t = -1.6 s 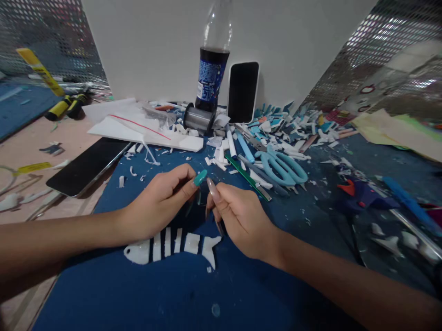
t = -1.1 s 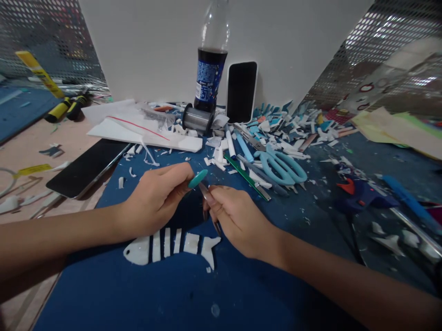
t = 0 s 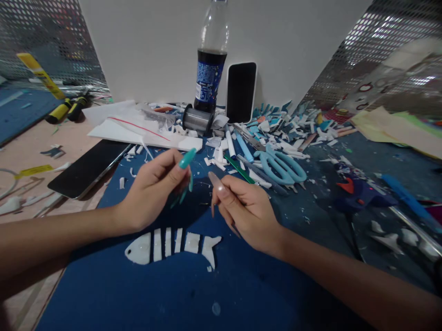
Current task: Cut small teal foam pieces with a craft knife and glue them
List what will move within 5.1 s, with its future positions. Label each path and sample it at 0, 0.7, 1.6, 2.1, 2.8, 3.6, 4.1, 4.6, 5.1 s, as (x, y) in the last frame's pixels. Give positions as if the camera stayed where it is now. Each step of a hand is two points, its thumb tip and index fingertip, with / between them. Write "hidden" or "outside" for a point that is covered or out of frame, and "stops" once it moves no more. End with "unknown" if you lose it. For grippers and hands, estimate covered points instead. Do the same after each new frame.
thin shiny wire strand: (203, 184) (204, 198) (205, 197) (205, 197) (200, 201) (226, 194) (227, 189) (233, 190) (232, 187)
left hand: (186, 161)/(181, 179) (200, 176)/(185, 205) (204, 179)/(187, 207) (206, 184)/(191, 209) (200, 183)/(183, 205) (186, 161)/(174, 180) (184, 159)/(180, 170) (190, 188)/(191, 198) (190, 194)/(197, 205)
right hand: (216, 185)/(219, 210) (214, 198)/(219, 225) (216, 198)/(227, 227) (214, 201)/(230, 228) (210, 192)/(211, 216) unknown

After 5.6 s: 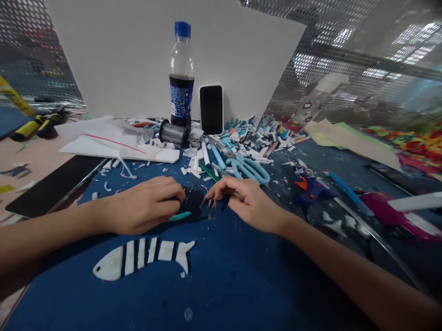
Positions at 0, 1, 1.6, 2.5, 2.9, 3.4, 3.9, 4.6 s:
dark blue hot glue gun: (312, 188) (312, 188) (312, 188) (312, 188) (312, 188) (312, 188) (354, 201) (276, 156)
thin shiny wire strand: (200, 188) (198, 192) (206, 186) (171, 175) (182, 186) (195, 198) (202, 198) (194, 194)
left hand: (169, 208)/(170, 218) (172, 209)/(174, 217) (173, 206)/(176, 214) (154, 167)/(154, 177) (163, 185)/(168, 189) (161, 188)/(162, 194) (158, 184)/(159, 189) (156, 181)/(161, 180)
right hand: (230, 199)/(221, 203) (228, 201)/(225, 200) (233, 188)/(232, 185) (182, 177)/(190, 191) (181, 185)/(182, 194) (260, 165)/(278, 174) (292, 182)/(305, 189) (256, 167)/(272, 168)

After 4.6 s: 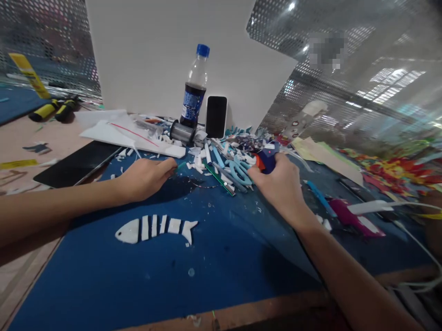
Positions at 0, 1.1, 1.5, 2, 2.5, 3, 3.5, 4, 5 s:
dark blue hot glue gun: (267, 159) (228, 165) stops
right hand: (251, 166)/(264, 167) (224, 176)/(237, 176) stops

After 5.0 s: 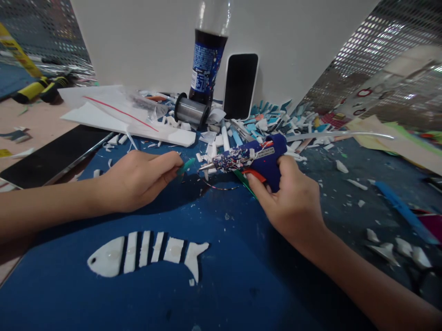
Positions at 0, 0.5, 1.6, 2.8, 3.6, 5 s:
left hand: (171, 169)/(174, 175) (170, 169)/(173, 175) (173, 171)/(163, 183) (172, 168)/(179, 175) (174, 171)/(185, 175) (173, 173)/(183, 174)

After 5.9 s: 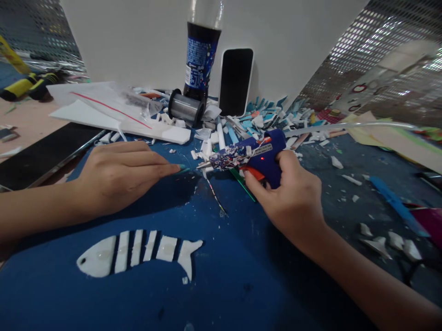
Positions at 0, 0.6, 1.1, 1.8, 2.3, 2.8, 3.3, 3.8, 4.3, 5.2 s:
dark blue hot glue gun: (253, 153) (252, 152) (254, 153) (269, 146) (261, 152) (248, 157) (242, 158) (250, 153) (256, 151) (247, 153)
right hand: (247, 171)/(268, 169) (249, 172)/(267, 169) (249, 172)/(268, 168) (254, 164)/(277, 167) (254, 171)/(273, 169) (246, 173)/(263, 173) (241, 175)/(257, 175) (245, 171)/(265, 168) (245, 169)/(269, 170) (244, 172)/(263, 170)

